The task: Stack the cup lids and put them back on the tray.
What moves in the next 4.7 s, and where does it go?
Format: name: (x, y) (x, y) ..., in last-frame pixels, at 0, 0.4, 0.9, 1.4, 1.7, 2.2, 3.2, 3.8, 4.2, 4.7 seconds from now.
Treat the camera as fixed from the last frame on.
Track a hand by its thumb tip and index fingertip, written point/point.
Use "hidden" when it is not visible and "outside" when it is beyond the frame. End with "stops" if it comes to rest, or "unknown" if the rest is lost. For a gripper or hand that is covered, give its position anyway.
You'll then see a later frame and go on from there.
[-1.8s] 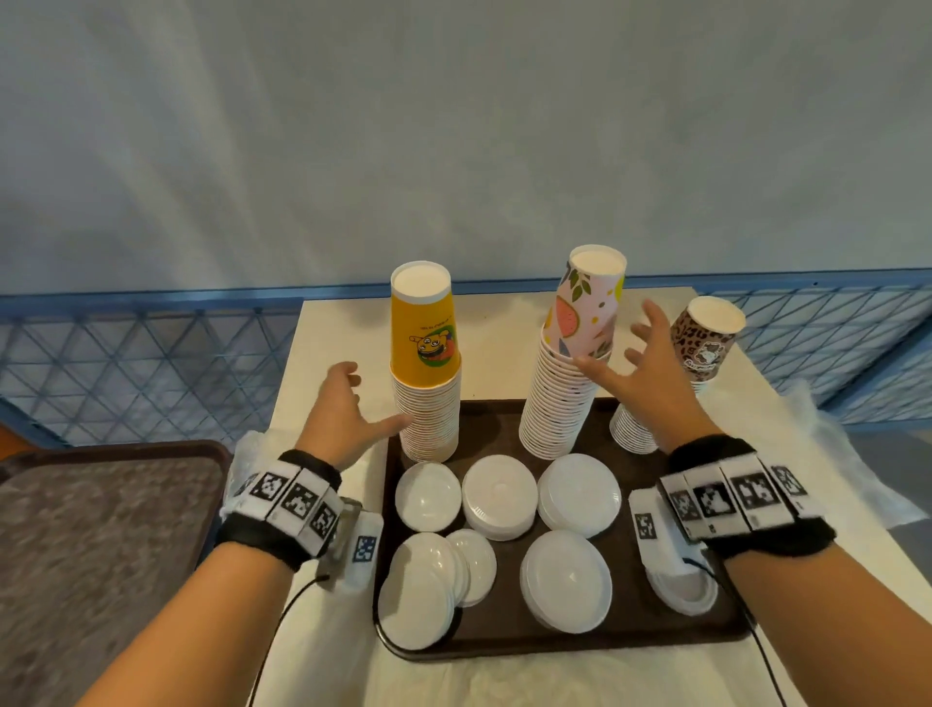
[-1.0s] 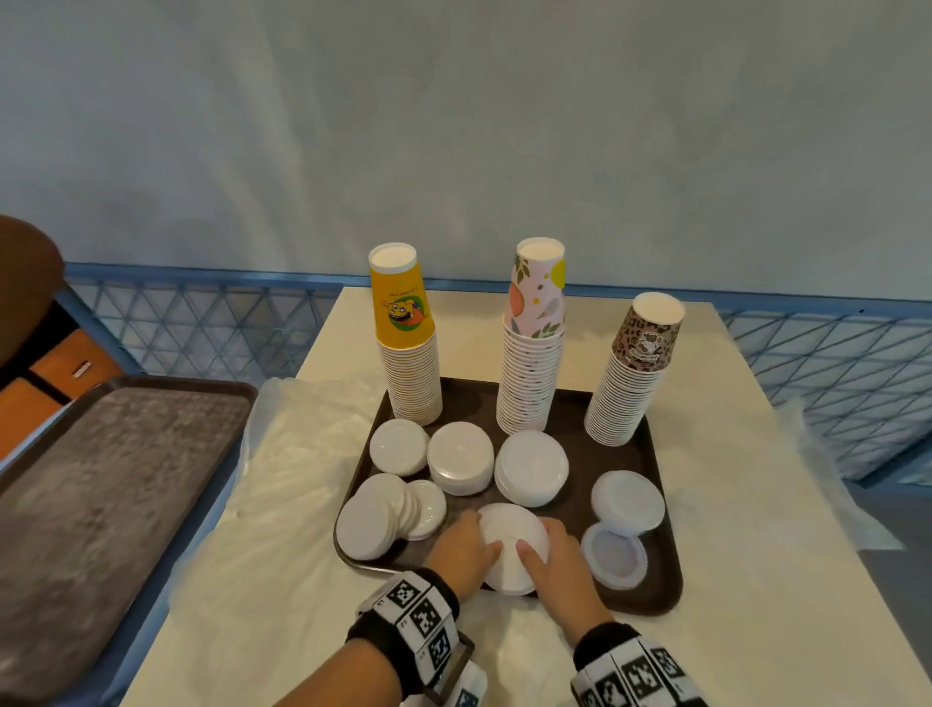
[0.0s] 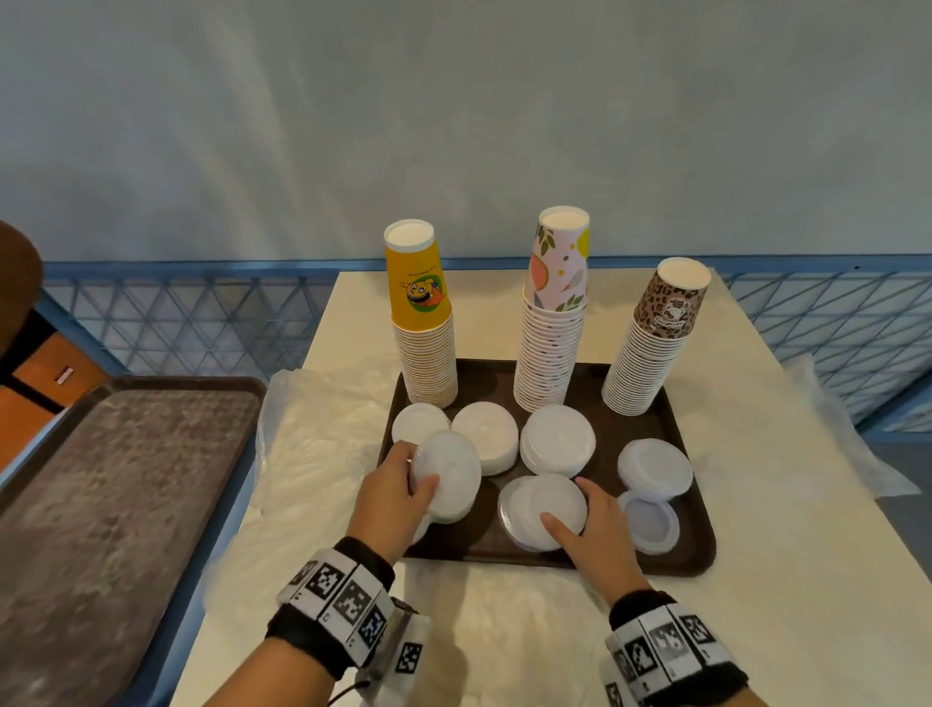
stack of large white lids: (558, 440) (558, 440) (558, 440) (558, 440) (558, 440) (554, 444) (512, 491) (318, 459) (332, 476) (420, 498)
loose stack of small white lids: (408, 500) (408, 500) (408, 500) (408, 500) (408, 500) (408, 500) (408, 500) (407, 501) (413, 505) (504, 514)
stack of translucent white lids: (548, 512) (544, 512) (590, 506) (665, 527) stops
thin stack of translucent white lids: (446, 475) (470, 503) (495, 495) (544, 513) (551, 513) (548, 513) hidden hidden hidden hidden
left hand: (437, 465)/(425, 443) (466, 496)/(452, 457) (489, 490)/(475, 458) (536, 514)/(512, 479) (541, 512)/(517, 469) (544, 529)/(516, 468) (482, 453)/(491, 467) (319, 446)/(317, 437) (326, 460)/(318, 451) (419, 480)/(387, 472)
right hand: (542, 514)/(572, 478) (523, 520)/(555, 481) (581, 494)/(603, 474) (666, 512)/(679, 503) (643, 457)/(668, 427) (541, 458)/(556, 405) (512, 456)/(518, 459) (385, 503)/(430, 454) (392, 493)/(421, 464) (485, 505)/(503, 480)

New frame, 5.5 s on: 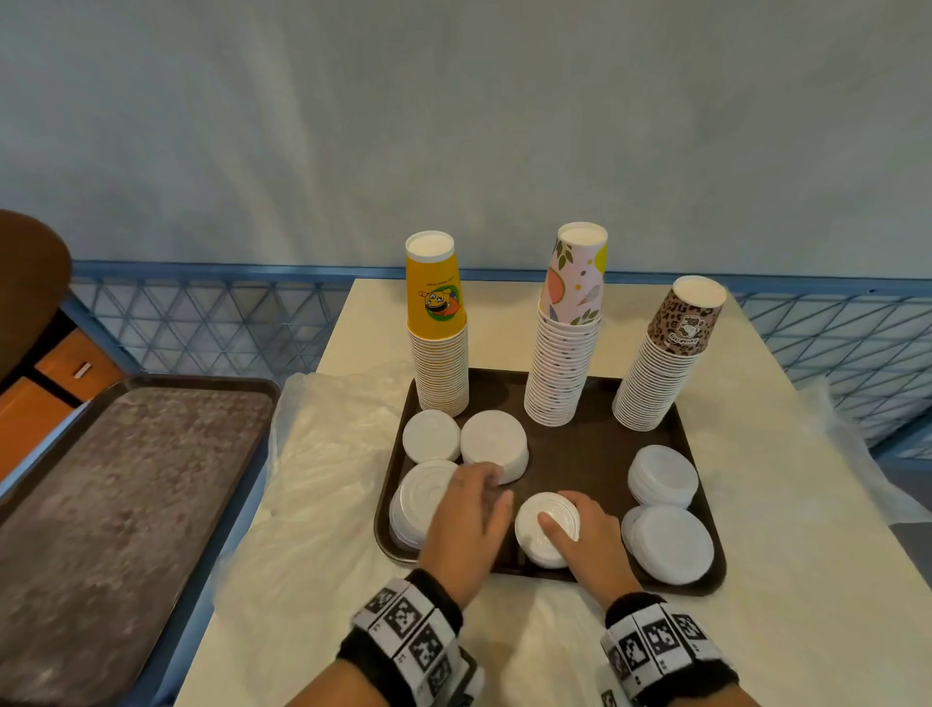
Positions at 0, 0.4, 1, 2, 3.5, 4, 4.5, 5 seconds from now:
small stack of white lids: (431, 436) (431, 436) (431, 436) (431, 436) (429, 435) (488, 438) (539, 446) (538, 441)
tall stack of white lids: (494, 445) (494, 445) (494, 445) (493, 440) (358, 389) (405, 415) (434, 431) (431, 427)
left hand: (507, 491)/(498, 460) (536, 506)/(531, 501) (538, 507)/(534, 499) (504, 475)/(497, 437) (355, 383)/(353, 379) (403, 411)/(392, 407) (430, 425)/(412, 414) (419, 437)/(402, 442)
right hand: (539, 517)/(553, 495) (570, 505)/(561, 495) (563, 511)/(560, 495) (496, 440)/(520, 428) (418, 416)/(406, 395) (476, 432)/(460, 421) (530, 442)/(510, 422) (436, 486)/(470, 460)

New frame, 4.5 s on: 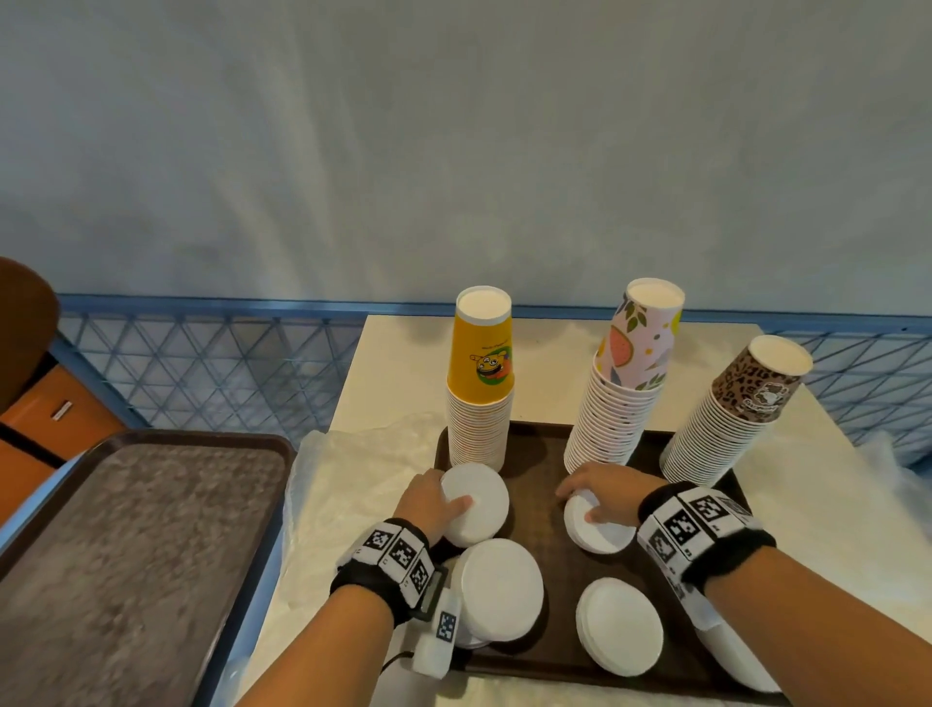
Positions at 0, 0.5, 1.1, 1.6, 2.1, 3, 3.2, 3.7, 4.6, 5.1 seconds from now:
stack of large white lids: (495, 590) (488, 590) (474, 595) stops
stack of translucent white lids: (744, 663) (744, 663) (744, 663) (744, 663) (744, 663) (744, 663) (753, 658) (774, 645) (765, 639) (765, 639)
stack of small translucent lids: (735, 546) (735, 546) (735, 546) (735, 546) (735, 546) (735, 546) (735, 546) (735, 546) (730, 528) (740, 519)
left hand: (468, 494)/(445, 477) (460, 512)/(437, 514) (466, 526)/(450, 501) (586, 501)/(571, 484) (590, 503)/(578, 514) (632, 407)/(581, 355) (624, 408)/(578, 361) (744, 608)/(695, 567) (740, 547)/(696, 504) (760, 535)/(725, 488)
right hand: (584, 516)/(556, 488) (485, 575)/(515, 535) (480, 557)/(495, 527) (613, 496)/(606, 480) (615, 495)/(617, 502) (621, 447)/(630, 418) (614, 453)/(625, 424) (776, 584)/(777, 588) (758, 552)/(747, 569) (788, 521)/(772, 520)

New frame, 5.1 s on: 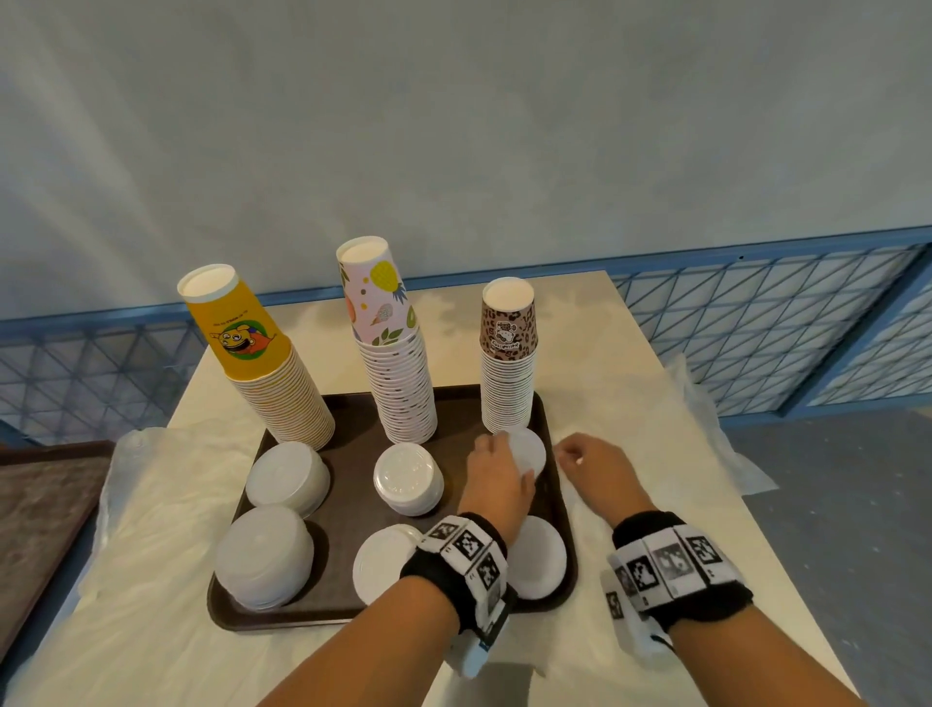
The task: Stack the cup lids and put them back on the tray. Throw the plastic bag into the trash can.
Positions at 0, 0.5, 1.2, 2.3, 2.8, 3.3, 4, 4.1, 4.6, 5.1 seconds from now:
clear plastic bag: (663, 452) (661, 452) (686, 460) (592, 533) (155, 644) outside outside outside outside outside
left hand: (526, 464)/(505, 427) (563, 518)/(559, 517) (607, 446)/(612, 364) (560, 558)/(596, 418) (108, 602)/(78, 619) outside outside outside outside outside
right hand: (559, 448)/(555, 450) (612, 463)/(611, 464) (610, 436)/(610, 436) (632, 531)/(591, 509) (352, 672)/(351, 649) outside outside outside outside outside

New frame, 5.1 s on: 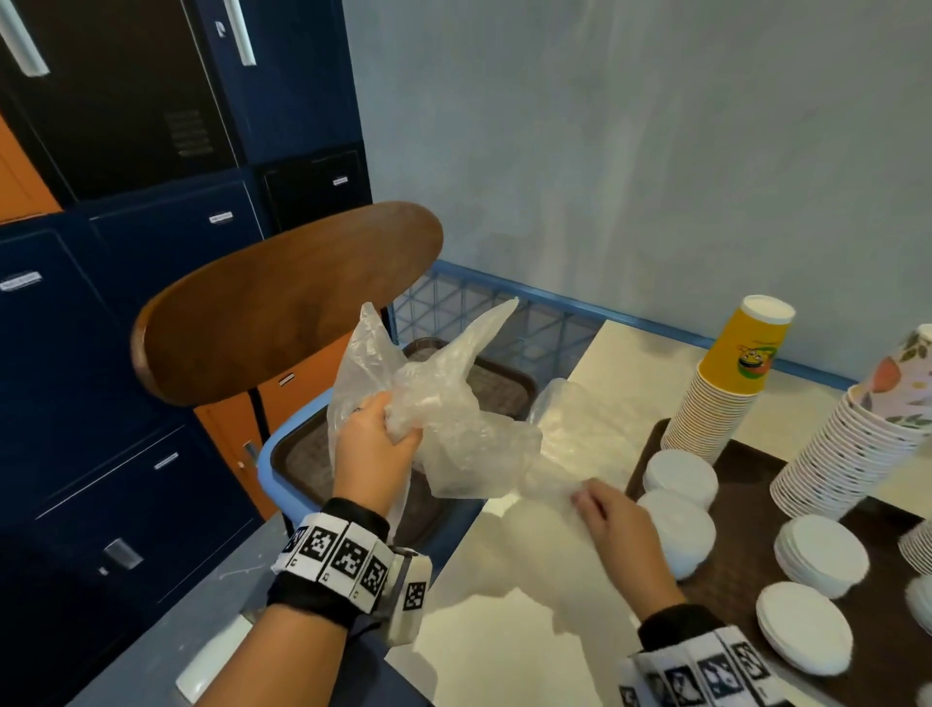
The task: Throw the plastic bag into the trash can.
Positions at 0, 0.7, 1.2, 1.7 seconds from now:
clear plastic bag: (434, 415) (465, 350) (445, 343) (475, 354)
clear plastic bag: (585, 433) (584, 434) (584, 434) (626, 329)
left hand: (417, 413)/(408, 390) (440, 342)/(442, 337) (421, 335)/(421, 331) (461, 342)/(461, 335)
right hand: (571, 495)/(571, 518) (528, 322)/(511, 322) (555, 461)/(556, 454) (620, 348)/(615, 355)

